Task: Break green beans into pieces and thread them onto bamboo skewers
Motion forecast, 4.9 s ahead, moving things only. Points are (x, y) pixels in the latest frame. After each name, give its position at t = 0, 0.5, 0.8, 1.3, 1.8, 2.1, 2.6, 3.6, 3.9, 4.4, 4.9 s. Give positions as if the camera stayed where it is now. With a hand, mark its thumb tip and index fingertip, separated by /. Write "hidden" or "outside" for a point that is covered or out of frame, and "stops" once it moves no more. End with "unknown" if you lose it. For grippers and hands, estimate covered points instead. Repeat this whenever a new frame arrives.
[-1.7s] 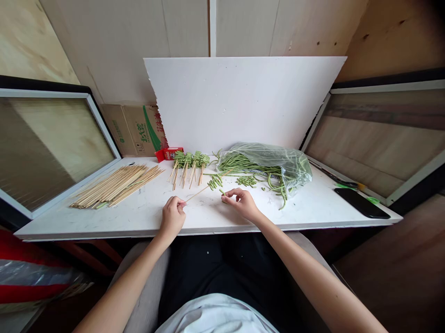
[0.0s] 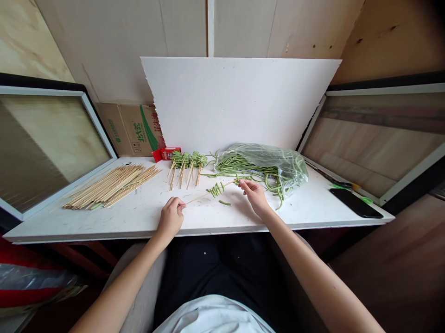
short green bean piece: (237, 179) (232, 183) (228, 187) (228, 186) (233, 180) (224, 189) stops
right hand: (242, 181)/(238, 184) (236, 183)/(233, 188) (230, 187)/(227, 191) (230, 186)/(228, 190) (235, 185)/(233, 183) (226, 192)/(224, 191) (227, 194)/(224, 194) stops

